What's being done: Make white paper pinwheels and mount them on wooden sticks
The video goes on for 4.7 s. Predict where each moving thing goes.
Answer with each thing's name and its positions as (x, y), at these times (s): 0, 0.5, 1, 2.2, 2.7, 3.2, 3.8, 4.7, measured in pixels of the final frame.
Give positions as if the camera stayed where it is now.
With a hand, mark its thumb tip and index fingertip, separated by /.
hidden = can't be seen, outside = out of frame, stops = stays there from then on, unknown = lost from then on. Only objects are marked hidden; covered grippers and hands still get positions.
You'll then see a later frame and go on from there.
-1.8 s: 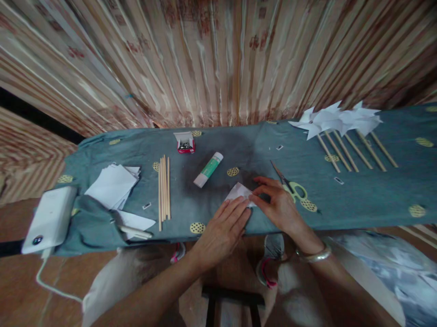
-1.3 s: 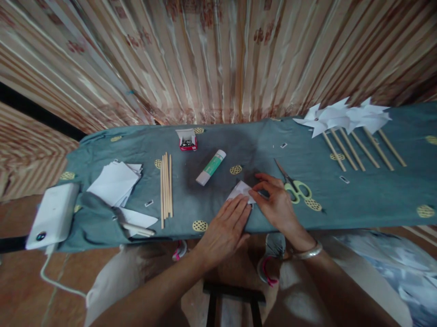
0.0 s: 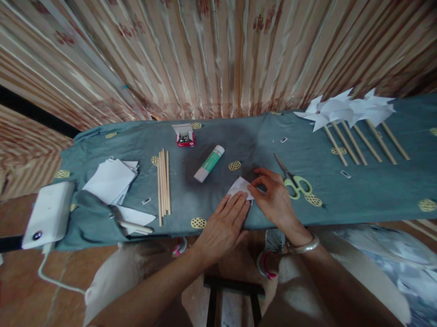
white paper square: (241, 189) (241, 189) (244, 191) (246, 203) (244, 196) (238, 204) stops
left hand: (248, 230)/(250, 205) (248, 232)/(250, 205) (239, 227)/(243, 208) (231, 203)/(239, 193) (238, 208)/(240, 206) (230, 219)/(232, 215) (234, 218)/(239, 214) (228, 214)/(227, 199)
right hand: (251, 185)/(251, 188) (249, 187)/(251, 184) (261, 194)/(259, 182) (252, 205)/(248, 210) (268, 203)/(252, 193) (256, 211)/(254, 214) (253, 210)/(251, 206) (254, 207)/(258, 213)

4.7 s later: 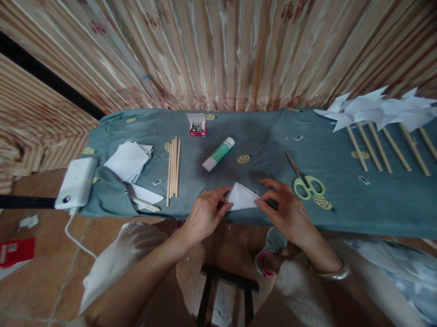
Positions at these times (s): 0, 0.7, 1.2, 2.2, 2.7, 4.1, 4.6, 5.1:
white paper square: (242, 197) (243, 197) (243, 196) (245, 194) (243, 197) (245, 196) (237, 179) (235, 176)
left hand: (231, 204)/(231, 190) (231, 201)/(235, 195) (231, 201)/(235, 194) (241, 215)/(246, 204) (223, 220)/(232, 208) (238, 193)/(235, 204) (232, 180)/(225, 190) (232, 177)/(225, 188)
right hand: (258, 200)/(261, 207) (257, 197)/(261, 206) (257, 197)/(261, 205) (250, 200)/(258, 188) (260, 200)/(262, 188) (261, 190)/(257, 192) (301, 174)/(296, 167) (306, 186)/(308, 182)

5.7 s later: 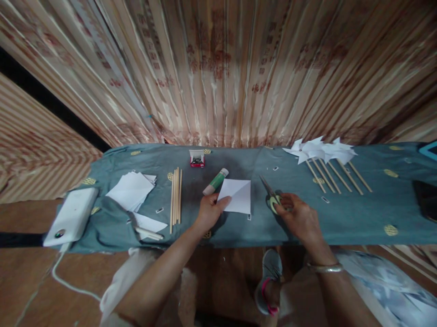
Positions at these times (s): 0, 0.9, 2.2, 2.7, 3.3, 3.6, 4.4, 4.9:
white paper square: (235, 195) (228, 185) (229, 185) (229, 186) (230, 186) stops
green-handled scissors: (272, 197) (259, 208) (255, 220) stops
left hand: (232, 197)/(224, 208) (223, 186)/(220, 195) (224, 188)/(221, 196) (224, 188)/(221, 196) (224, 189)/(224, 196) stops
right hand: (276, 203)/(279, 197) (262, 210)/(252, 210) (253, 230)/(243, 221) (253, 230)/(244, 222) stops

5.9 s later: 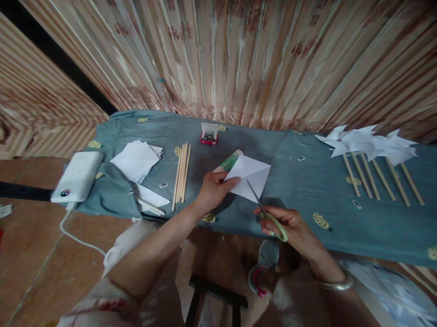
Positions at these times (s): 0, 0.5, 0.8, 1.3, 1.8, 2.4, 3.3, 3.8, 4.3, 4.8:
white paper square: (248, 177) (247, 177) (247, 177) (247, 177) (247, 178) (248, 178) (246, 180) (261, 215) (262, 183) (245, 178)
green-handled scissors: (264, 212) (264, 211) (264, 211) (264, 212) (264, 211) (264, 211) (302, 213) (291, 198) (287, 184) (271, 181)
left hand: (242, 180)/(235, 188) (241, 179)/(236, 188) (241, 179)/(236, 188) (241, 179)/(237, 188) (241, 180)/(237, 188) (241, 180)/(238, 189) (242, 184)/(233, 192) (256, 213)/(250, 215) (263, 202)/(259, 194) (251, 190)/(244, 191)
right hand: (262, 223)/(254, 215) (261, 223)/(254, 215) (261, 222)/(254, 215) (261, 223)/(253, 214) (261, 223)/(254, 215) (260, 224)/(255, 215) (310, 228)/(286, 213) (275, 211)/(279, 194) (267, 191)/(274, 181) (252, 185)/(258, 179)

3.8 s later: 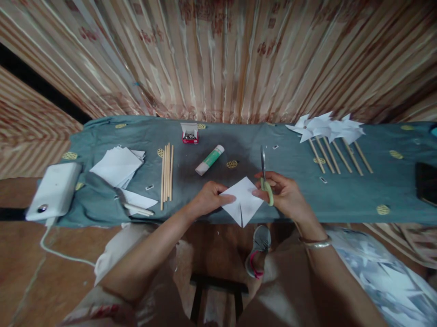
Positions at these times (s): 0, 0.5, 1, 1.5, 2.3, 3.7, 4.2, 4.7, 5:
white paper square: (242, 201) (240, 171) (225, 169) (211, 158) (215, 156) (215, 157) (217, 157) stops
green-handled scissors: (265, 181) (261, 170) (247, 169) (238, 182) (232, 199) stops
left hand: (238, 199)/(234, 203) (240, 187)/(239, 183) (231, 180)/(226, 182) (215, 165)/(211, 171) (219, 163)/(215, 167) (218, 166)/(216, 168) (219, 167)/(217, 170) stops
right hand: (252, 194)/(256, 180) (245, 178)/(252, 169) (231, 175)/(237, 170) (227, 187)/(228, 184) (226, 209)/(226, 206) (225, 207)/(227, 202) stops

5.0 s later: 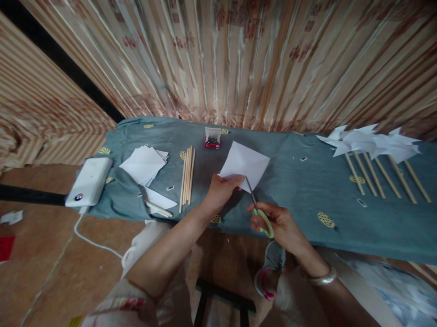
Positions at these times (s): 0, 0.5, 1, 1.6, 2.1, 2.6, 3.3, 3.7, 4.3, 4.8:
white paper square: (244, 166) (246, 168) (246, 169) (247, 170) (247, 170) (248, 171) (248, 172) (247, 172) (246, 172) (234, 161)
left hand: (245, 177)/(242, 179) (247, 179)/(243, 180) (248, 179)/(243, 182) (249, 181)/(244, 182) (248, 181)/(243, 183) (250, 182)/(244, 185) (250, 183)/(245, 185) (250, 182)/(245, 184) (247, 175)/(241, 173) (238, 164)/(233, 161)
right hand: (249, 218)/(249, 212) (249, 217)/(249, 212) (250, 217)/(249, 212) (249, 217)/(249, 212) (249, 216)/(250, 212) (250, 216)/(251, 212) (249, 216)/(251, 213) (249, 215)/(250, 212) (246, 219)/(248, 211) (246, 228)/(249, 216)

